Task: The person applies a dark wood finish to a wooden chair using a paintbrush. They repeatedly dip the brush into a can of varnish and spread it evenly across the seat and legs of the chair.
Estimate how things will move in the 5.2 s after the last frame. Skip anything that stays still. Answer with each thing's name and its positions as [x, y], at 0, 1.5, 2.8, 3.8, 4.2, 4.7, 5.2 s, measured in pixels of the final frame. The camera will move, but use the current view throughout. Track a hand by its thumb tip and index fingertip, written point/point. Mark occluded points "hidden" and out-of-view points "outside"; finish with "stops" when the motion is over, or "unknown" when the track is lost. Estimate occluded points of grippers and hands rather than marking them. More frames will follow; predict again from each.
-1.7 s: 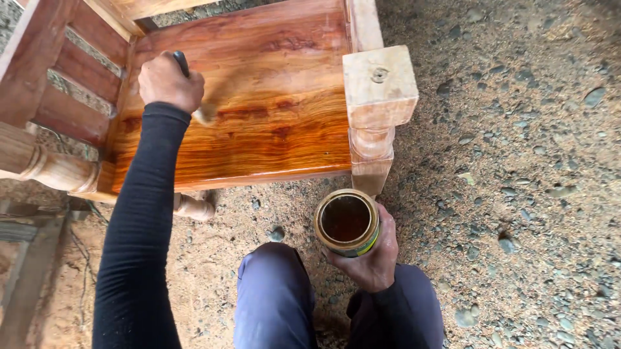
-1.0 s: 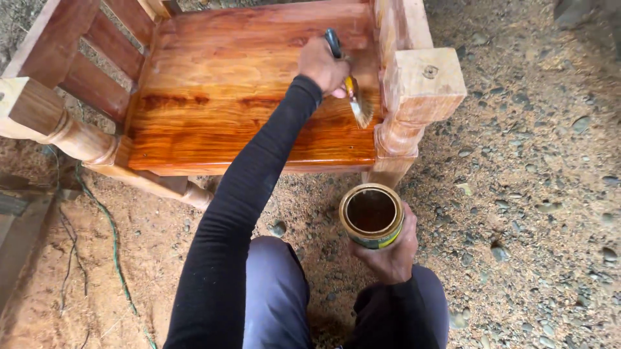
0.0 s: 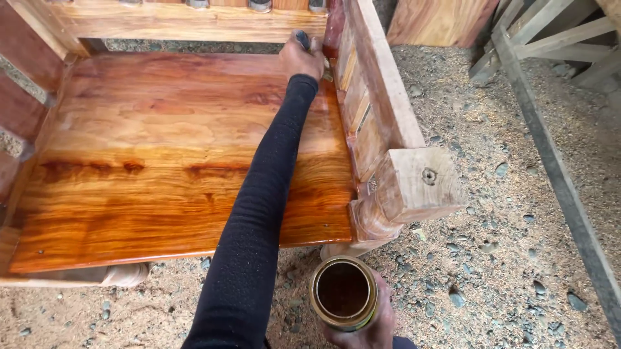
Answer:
paintbrush with black and yellow handle: [314, 54] [302, 68] [203, 17] [269, 53] [287, 68] [330, 73] [298, 71]
open green and yellow varnish can: [344, 294] [341, 296] [342, 290] [334, 293] [334, 287] [326, 285] [321, 286]
left hand: [316, 39]/[308, 40] [295, 74]/[296, 71] [215, 33]/[205, 27] [262, 54]/[257, 52] [289, 52]/[277, 49] [333, 63]/[323, 67] [293, 78]/[288, 73]
right hand: [367, 284]/[350, 266] [379, 278]/[350, 266] [371, 276]/[352, 263] [328, 307]/[347, 264] [313, 315]/[349, 264] [307, 315]/[340, 263] [301, 314]/[336, 259]

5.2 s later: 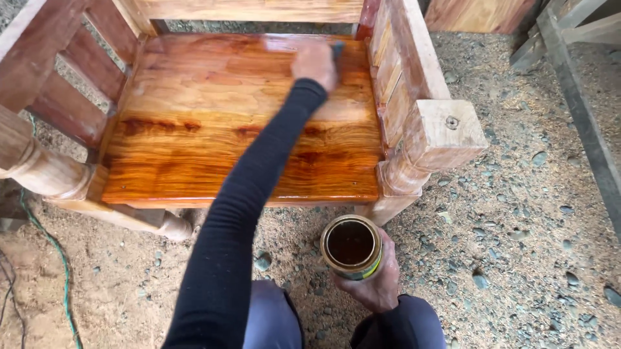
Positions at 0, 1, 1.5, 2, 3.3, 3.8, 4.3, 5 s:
paintbrush with black and yellow handle: [336, 54] [331, 90] [234, 124] [327, 237] [304, 219] [290, 214] [259, 214] [185, 74]
open green and yellow varnish can: [351, 247] [348, 244] [339, 241] [333, 244] [322, 242] [317, 243] [324, 239] [344, 239]
left hand: [330, 61]/[326, 56] [334, 82]/[323, 89] [237, 114]/[225, 117] [328, 246]/[324, 228] [308, 204]/[301, 204] [287, 192]/[280, 193] [255, 192]/[249, 196] [192, 71]/[183, 66]
right hand: [332, 271]/[366, 224] [326, 275]/[361, 223] [316, 264]/[336, 224] [306, 263]/[335, 218] [301, 258]/[326, 219] [301, 262]/[331, 220] [300, 264]/[324, 220] [320, 261]/[342, 224]

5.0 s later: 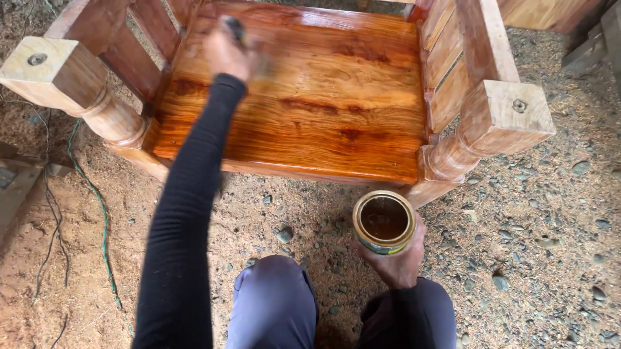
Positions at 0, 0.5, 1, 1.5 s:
paintbrush with black and yellow handle: [240, 41] [365, 71] [227, 57] [400, 69]
open green and yellow varnish can: [383, 222] [424, 236] [423, 254] [419, 249]
left hand: [246, 38]/[239, 32] [355, 69]/[351, 63] [235, 45]/[221, 35] [408, 50]/[395, 55]
right hand: [356, 240]/[383, 207] [388, 249]/[421, 219] [434, 254]/[421, 226] [449, 247]/[418, 222]

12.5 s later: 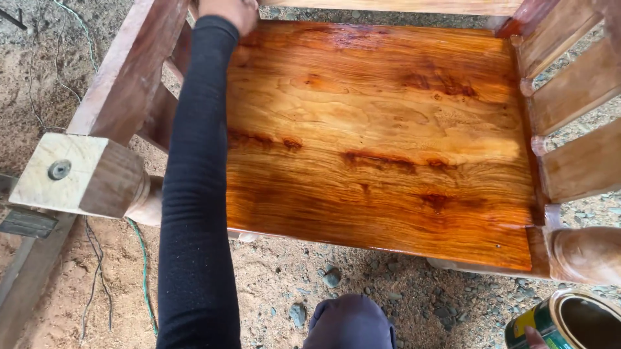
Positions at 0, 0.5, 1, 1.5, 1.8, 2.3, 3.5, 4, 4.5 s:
paintbrush with black and yellow handle: hidden hidden [212, 140] [383, 195] [509, 230] [542, 221] [517, 71] [527, 107] [534, 232]

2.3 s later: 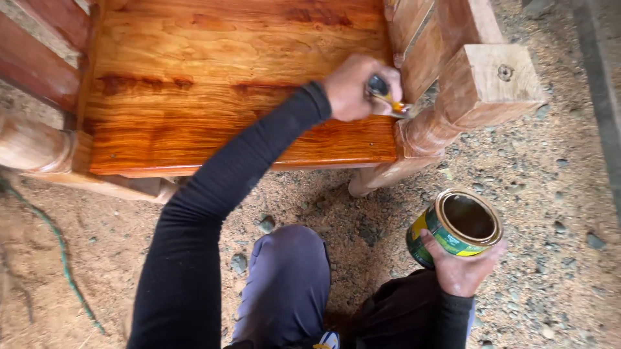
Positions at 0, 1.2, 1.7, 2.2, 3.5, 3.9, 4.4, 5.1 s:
paintbrush with black and yellow handle: [390, 99] [376, 1] [384, 26] [376, 99] [78, 200] [335, 197] [137, 189] [85, 199]
open green and yellow varnish can: [456, 228] [458, 225] [460, 226] [456, 239] [437, 238] [428, 230] [421, 230] [420, 231]
left hand: [384, 105]/[392, 101] [366, 2]/outside [378, 36]/[385, 28] [381, 114]/[384, 105] [87, 189]/[91, 193] [320, 202]/[317, 194] [147, 189]/[145, 182] [96, 195]/[94, 200]
right hand: [420, 235]/[478, 218] [424, 232]/[483, 215] [423, 235]/[481, 217] [416, 244]/[476, 223] [400, 248]/[442, 220] [390, 241]/[426, 212] [383, 242]/[428, 211] [381, 246]/[423, 215]

